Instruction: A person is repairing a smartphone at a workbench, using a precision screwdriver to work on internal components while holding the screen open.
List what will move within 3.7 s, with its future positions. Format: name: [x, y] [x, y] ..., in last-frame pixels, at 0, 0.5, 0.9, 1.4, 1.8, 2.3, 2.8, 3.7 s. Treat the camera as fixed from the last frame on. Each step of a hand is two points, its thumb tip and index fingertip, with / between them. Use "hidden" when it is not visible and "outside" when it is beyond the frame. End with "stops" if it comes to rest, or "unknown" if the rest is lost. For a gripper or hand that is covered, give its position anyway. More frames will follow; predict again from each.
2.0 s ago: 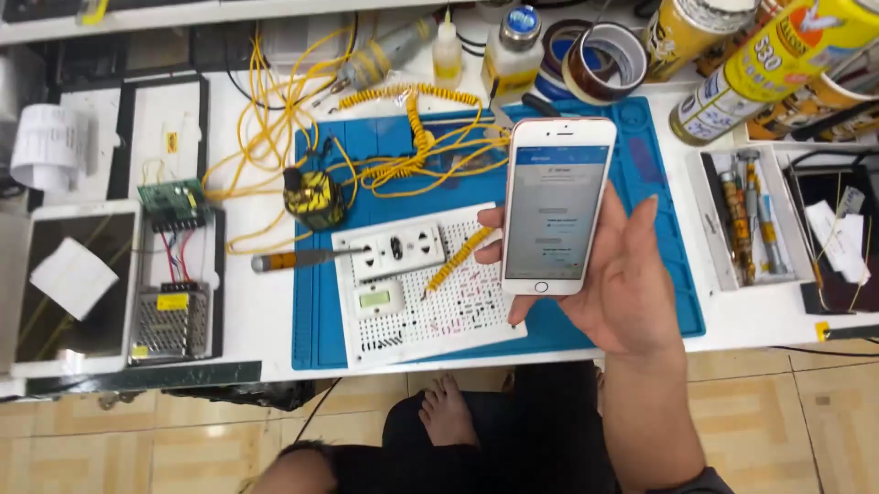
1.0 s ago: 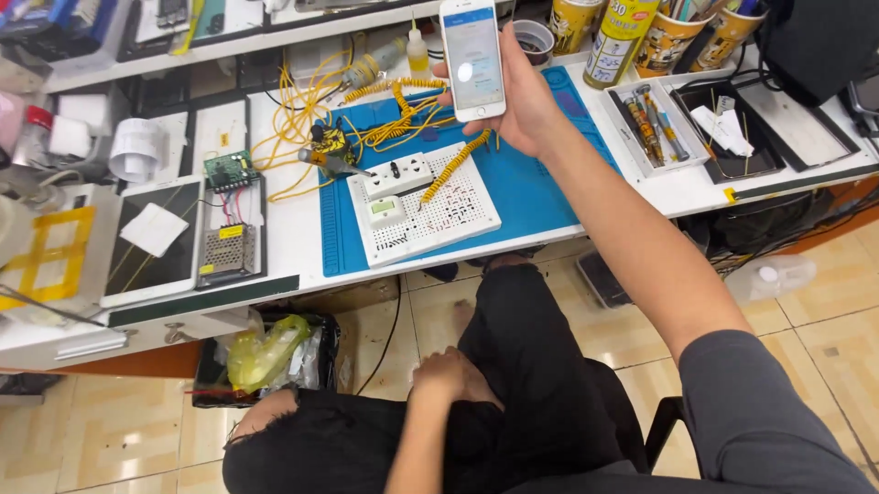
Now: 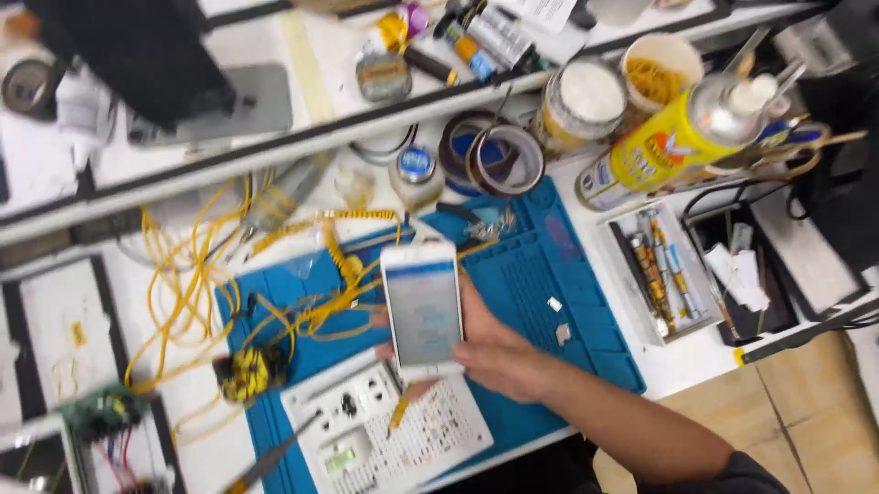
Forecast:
white smartphone: [423, 310] [428, 343] [440, 333] [464, 345] [447, 355] [511, 381] [507, 407] [474, 434]
white perforated board with power socket: [387, 423] [387, 423] [387, 423] [387, 423] [387, 423] [386, 429] [380, 441] outside
left hand: [477, 350]/[461, 332] [454, 421]/[431, 401] outside outside outside outside outside/[287, 489] outside
right hand: [458, 345]/[429, 253] [430, 422]/[411, 294] [438, 404]/[424, 290] [483, 386]/[442, 292] [512, 377]/[419, 305] [573, 409]/[492, 327] [554, 430]/[493, 355] [529, 475]/[469, 372]

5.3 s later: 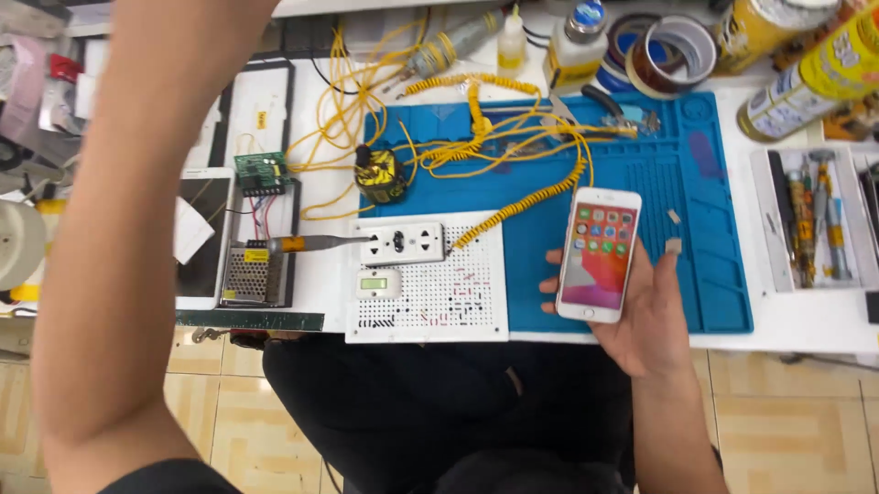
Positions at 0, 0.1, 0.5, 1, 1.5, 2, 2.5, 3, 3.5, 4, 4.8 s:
white smartphone: [599, 255] [600, 260] [589, 266] [548, 285] [547, 282] [542, 285] [541, 284] [541, 286] [541, 285] [545, 285] [551, 284]
white perforated board with power socket: [427, 277] [427, 277] [421, 273] [385, 267] stops
right hand: [671, 250]/[589, 220] [672, 248]/[594, 222] [635, 232]/[582, 221] [543, 239]/[526, 249] [552, 321]/[546, 242] [590, 334]/[575, 259] [588, 338]/[581, 277] [587, 339]/[589, 287] [585, 337]/[587, 282] [589, 335]/[600, 283] [569, 330]/[591, 280]

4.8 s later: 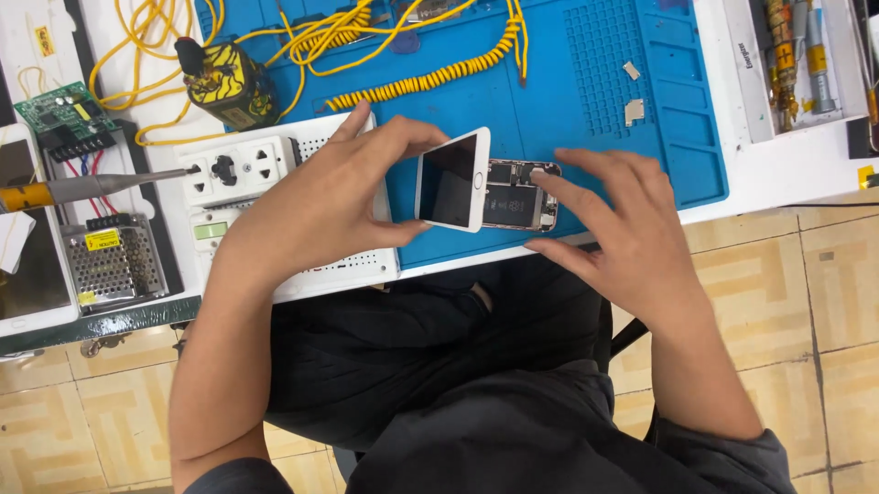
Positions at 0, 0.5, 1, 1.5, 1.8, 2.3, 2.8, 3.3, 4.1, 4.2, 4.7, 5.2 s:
white smartphone: [494, 192] [490, 191] [488, 191] [456, 191] [453, 189] [448, 192] [465, 192] stops
small metal connector cover plate: [635, 111] [635, 111] [635, 111] [635, 111] [635, 111] [635, 111] [635, 111] [636, 115] [648, 110] [654, 125] [755, 122] [646, 188]
left hand: [428, 231]/[442, 154] [427, 238]/[427, 156] [424, 236]/[424, 154] [424, 239]/[422, 155] [422, 237]/[423, 158] [419, 241]/[423, 160] [415, 235]/[424, 153] [415, 235]/[431, 152] [409, 236]/[429, 153] [412, 236]/[429, 154] [408, 243]/[420, 159] [385, 240]/[405, 119]
right hand: [526, 241]/[542, 175] [528, 232]/[520, 181] [521, 239]/[522, 179] [448, 242]/[451, 165] [434, 247]/[443, 160] [436, 249]/[445, 164] [498, 216]/[504, 163] [643, 135]/[660, 104] [648, 122]/[658, 100] [659, 135]/[657, 117] [755, 119]/[784, 104] [655, 201]/[650, 167]

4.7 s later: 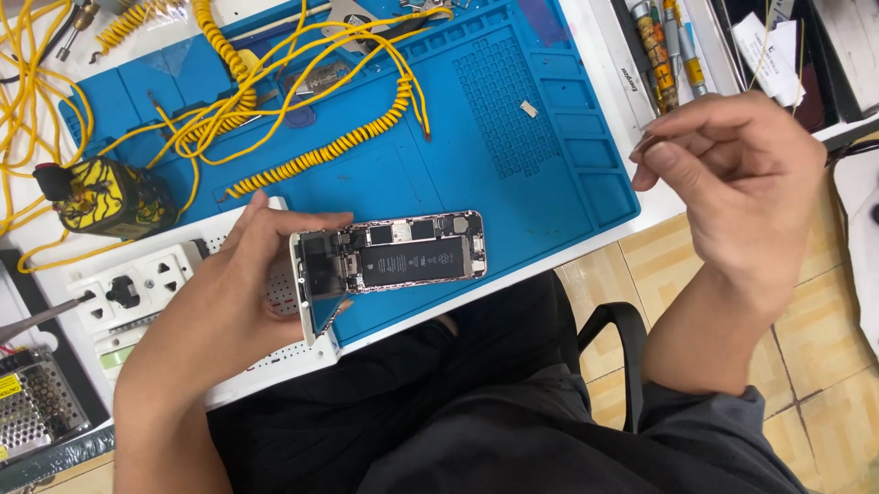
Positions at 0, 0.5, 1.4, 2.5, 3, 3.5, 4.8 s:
white smartphone: [393, 255] [392, 255] [390, 255] [364, 262] [364, 264] [393, 253] [384, 261]
small metal connector cover plate: [643, 141] [562, 211] [569, 202] hidden hidden hidden hidden
orange taped precision screwdriver: [657, 58] [657, 58] hidden hidden hidden hidden [816, 71]
left hand: [337, 316]/[332, 230] [314, 316]/[303, 199] [335, 308]/[317, 240] [345, 309]/[319, 238] [346, 312]/[320, 238] [335, 321]/[334, 228] [323, 321]/[315, 224]
right hand: [641, 141]/[662, 126] [572, 225]/[561, 194] [573, 209]/[573, 180] [369, 249]/[359, 229] [367, 247]/[359, 233] [508, 221]/[509, 207] [765, 101]/[803, 74]

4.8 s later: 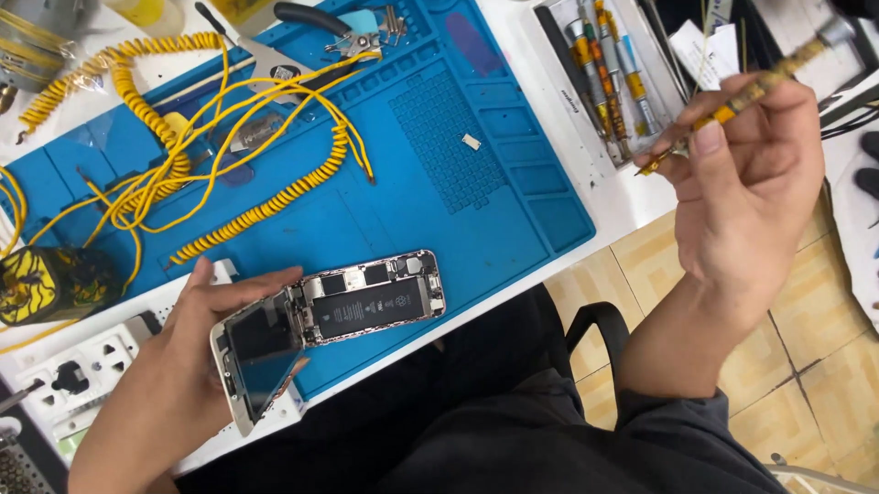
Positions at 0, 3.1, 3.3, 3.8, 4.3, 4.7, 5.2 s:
orange taped precision screwdriver: [742, 100] hidden [609, 163] [640, 158] [595, 165] [573, 160] [590, 154]
left hand: [288, 377]/[268, 281] [295, 372]/[248, 331] [294, 376]/[267, 305] [235, 393]/[276, 293] [296, 371]/[268, 304] [299, 377]/[277, 301] [295, 381]/[272, 302]

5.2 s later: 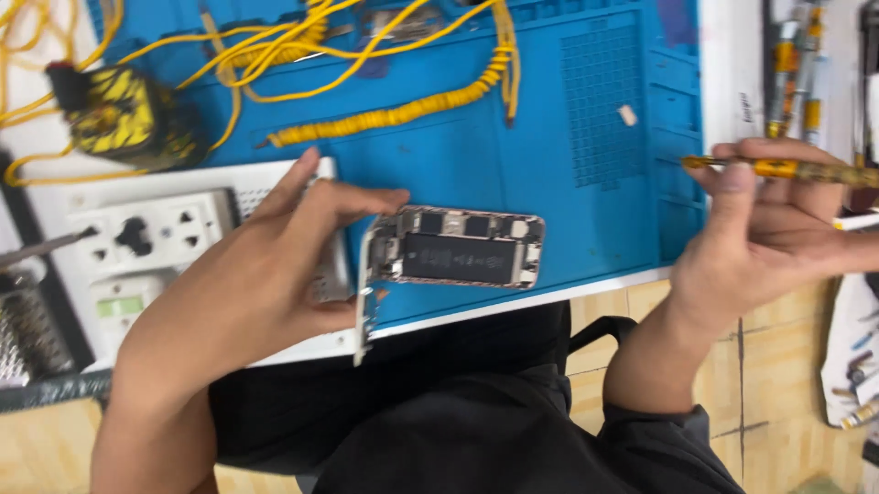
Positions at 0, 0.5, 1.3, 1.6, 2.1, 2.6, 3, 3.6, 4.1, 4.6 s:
orange taped precision screwdriver: [790, 169] [807, 170] [752, 160] [752, 160] [767, 159] [707, 90] [563, 51] [570, 61] [654, 224] [685, 348]
left hand: [373, 309]/[383, 218] [384, 313]/[376, 190] [382, 308]/[383, 211] [381, 307]/[386, 209] [388, 305]/[386, 219] [392, 308]/[394, 173] [392, 299]/[388, 232] stops
right hand: [748, 151]/[855, 182] [725, 154]/outside [687, 154]/[851, 148] [687, 154]/[853, 145] [698, 147]/outside [627, 107]/outside [490, 73]/outside [489, 72]/outside [539, 227]/[620, 197] [612, 302]/outside

